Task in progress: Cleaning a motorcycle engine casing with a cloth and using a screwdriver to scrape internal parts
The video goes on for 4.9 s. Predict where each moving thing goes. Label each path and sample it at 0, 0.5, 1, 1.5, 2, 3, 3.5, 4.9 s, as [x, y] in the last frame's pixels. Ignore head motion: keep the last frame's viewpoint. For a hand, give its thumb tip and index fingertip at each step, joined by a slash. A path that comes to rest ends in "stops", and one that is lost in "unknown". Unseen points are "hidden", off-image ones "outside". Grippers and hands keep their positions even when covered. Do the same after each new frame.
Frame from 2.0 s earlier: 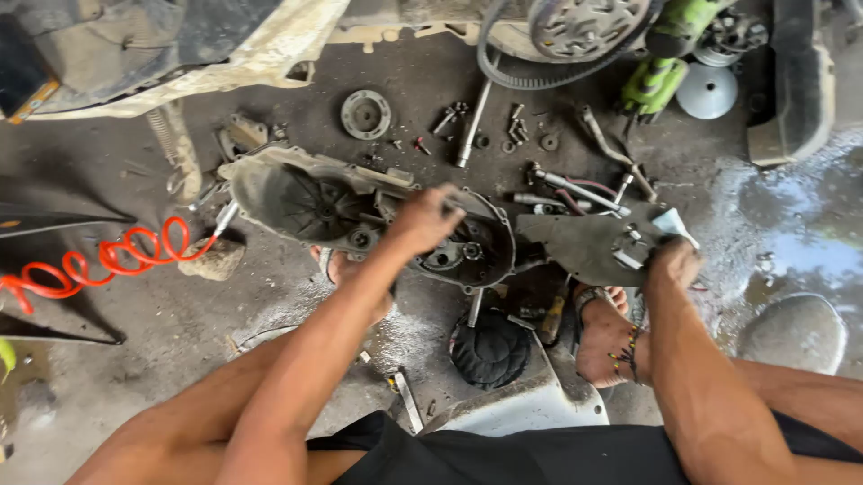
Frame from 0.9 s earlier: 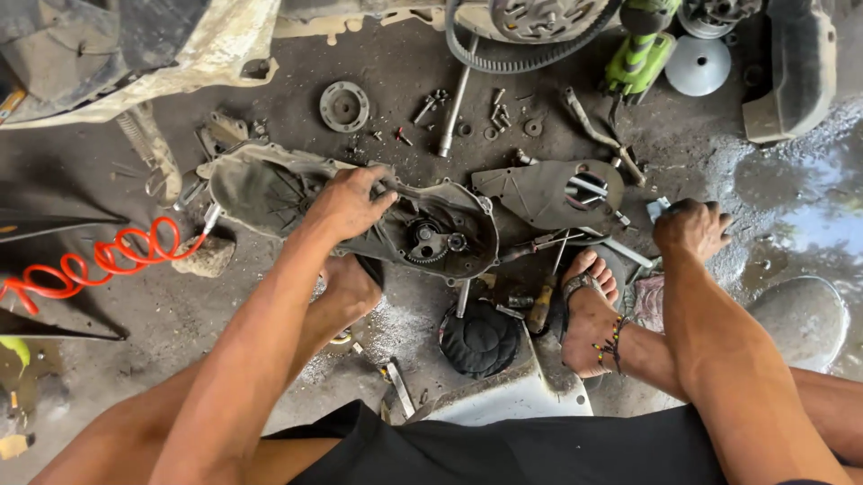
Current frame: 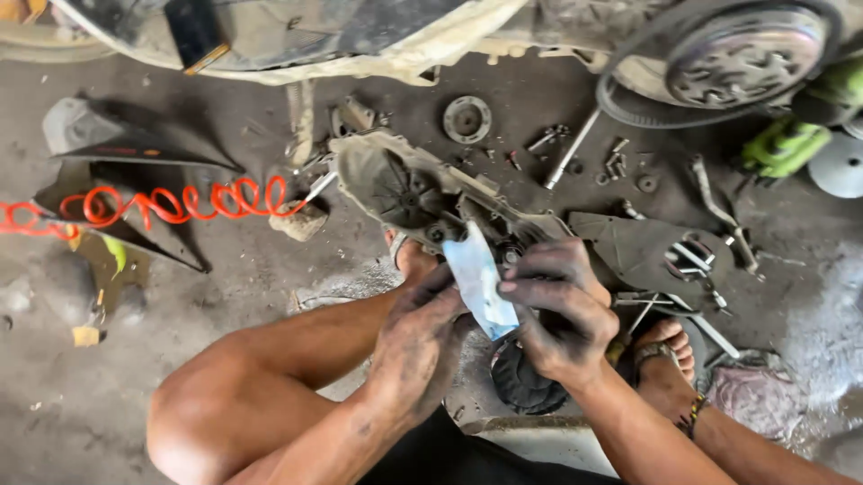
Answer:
blue and white grease packet: [480, 280] [471, 286] [448, 289] [504, 299] [513, 299] [463, 309] [474, 292] [390, 248]
left hand: [462, 287]/[480, 263] [465, 296]/[462, 290] [446, 287]/[448, 244] [496, 319]/[478, 266] [484, 324]/[488, 283] [450, 311]/[447, 295] [451, 279]/[464, 269] [389, 245]/[384, 214]
right hand: [508, 297]/[506, 294] [530, 296]/[521, 279] [530, 319]/[527, 300] [517, 296]/[511, 277] [545, 290]/[536, 284] [517, 412]/[470, 300] [578, 391]/[467, 308] [517, 318]/[516, 315]

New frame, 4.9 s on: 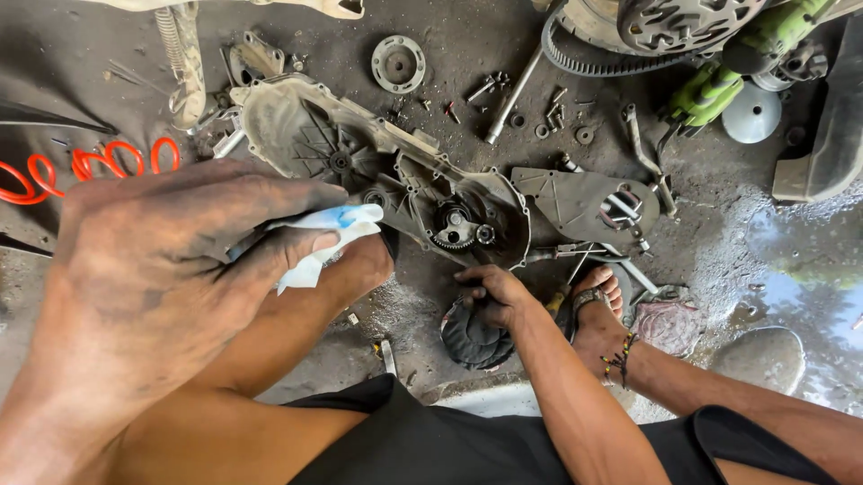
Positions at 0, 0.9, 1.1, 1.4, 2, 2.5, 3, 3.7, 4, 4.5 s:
left hand: [326, 232]/[314, 191] [342, 234]/[352, 205] [343, 233]/[354, 205] [340, 231]/[351, 203] [337, 234]/[349, 206] [342, 234]/[355, 208] [342, 244]/[348, 205] [344, 249]/[347, 205] [328, 235]/[343, 207] [320, 239]/[334, 207]
right hand: [464, 278]/[463, 275] [452, 273]/[453, 268] [449, 273]/[450, 270] [447, 272]/[447, 270] [455, 277]/[455, 276] [451, 268]/[459, 262] [459, 271]/[459, 272] [464, 265]/[473, 263] [474, 274]/[473, 278] [486, 265]/[478, 230]

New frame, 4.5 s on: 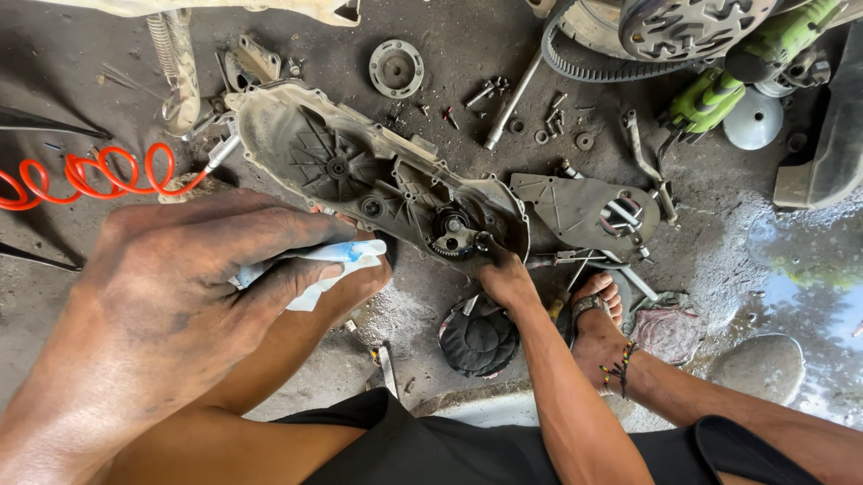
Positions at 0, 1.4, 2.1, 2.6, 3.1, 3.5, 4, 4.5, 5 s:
blue and white grease packet: [330, 264] [319, 269] [323, 266] [323, 267] [317, 267] [321, 267] [321, 272] [310, 272] [335, 268]
left hand: [317, 261]/[331, 229] [320, 271]/[324, 236] [323, 266]/[324, 237] [310, 265]/[321, 237] [325, 273]/[323, 238] [313, 269]/[320, 238] [320, 279]/[327, 240] [303, 270]/[309, 238] [340, 268]/[358, 221]
right hand: [486, 275]/[478, 238] [480, 278]/[478, 267] [478, 273]/[473, 250] [484, 283]/[492, 287] [487, 260]/[483, 265] [503, 261]/[498, 264] [496, 230]/[469, 242] [516, 230]/[488, 250] [510, 226]/[502, 238]

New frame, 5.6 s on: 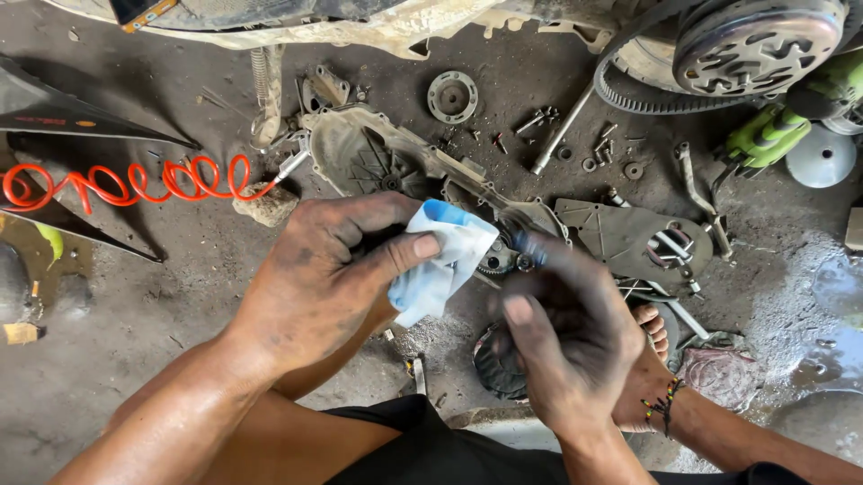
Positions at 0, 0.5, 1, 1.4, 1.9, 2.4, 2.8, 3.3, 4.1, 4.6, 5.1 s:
blue and white grease packet: [440, 259] [462, 274] [454, 240] [449, 238] [377, 176] [383, 167] [392, 152] [419, 167] [411, 181] [433, 188] [431, 193]
left hand: [439, 239]/[440, 255] [473, 279]/[477, 253] [446, 243]/[456, 213] [460, 247]/[443, 222] [385, 186]/[357, 164] [389, 182]/[365, 154] [385, 170]/[385, 121] [416, 177]/[414, 122] [408, 191]/[393, 171] [420, 198]/[411, 167] [434, 201]/[438, 165]
right hand: [515, 303]/[535, 244] [499, 289]/[556, 225] [509, 334]/[531, 269] [466, 331]/[475, 247] [609, 253]/[584, 222] [511, 286]/[489, 256] [498, 259]/[494, 218] [513, 264]/[507, 231] [505, 288]/[483, 260] [512, 295]/[487, 270] [512, 292]/[480, 260]

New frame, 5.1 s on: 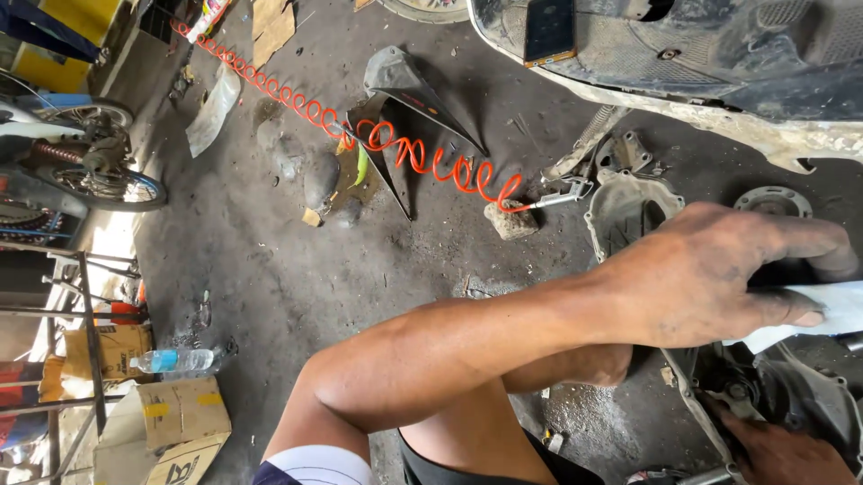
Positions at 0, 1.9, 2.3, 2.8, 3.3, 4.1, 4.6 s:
blue and white grease packet: [812, 313] [733, 302] outside outside outside [683, 274] [737, 283]
left hand: [811, 321]/[843, 292] [792, 311]/[833, 263] [782, 330]/[801, 300] [794, 320]/[805, 298] [767, 307]/[778, 270] [665, 312]/[691, 321] [709, 332]/[729, 330]

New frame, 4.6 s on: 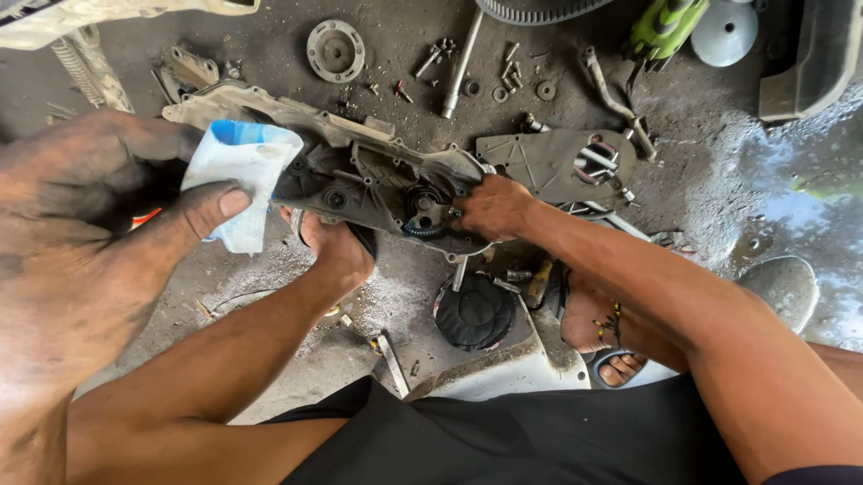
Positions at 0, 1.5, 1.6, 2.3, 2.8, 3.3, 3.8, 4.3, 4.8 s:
blue and white grease packet: [243, 179] [735, 239] [728, 220] stops
flat metal cover plate with hole: [558, 166] [558, 166] [558, 166] [558, 166] [558, 166] [558, 166] [558, 166] [577, 170] [485, 158]
round black cloth: [473, 313] [473, 313] [473, 313] [485, 321] [402, 291] [364, 310] [396, 294] [489, 323] [485, 310]
left hand: [349, 198]/[365, 180] [694, 240]/[679, 218] [666, 216]/[656, 198] [467, 310]/[448, 302] [404, 296]/[387, 270] [319, 276]/[335, 286] [405, 256]/[386, 264] [433, 255]/[424, 238] [397, 130]/[380, 123]
right hand: [475, 226]/[466, 232] outside [804, 274]/[774, 241] [537, 277]/[516, 259] [459, 347]/[407, 290] [393, 356]/[373, 348] [477, 237]/[495, 222] [651, 168]/[653, 160] [594, 161]/[588, 140]

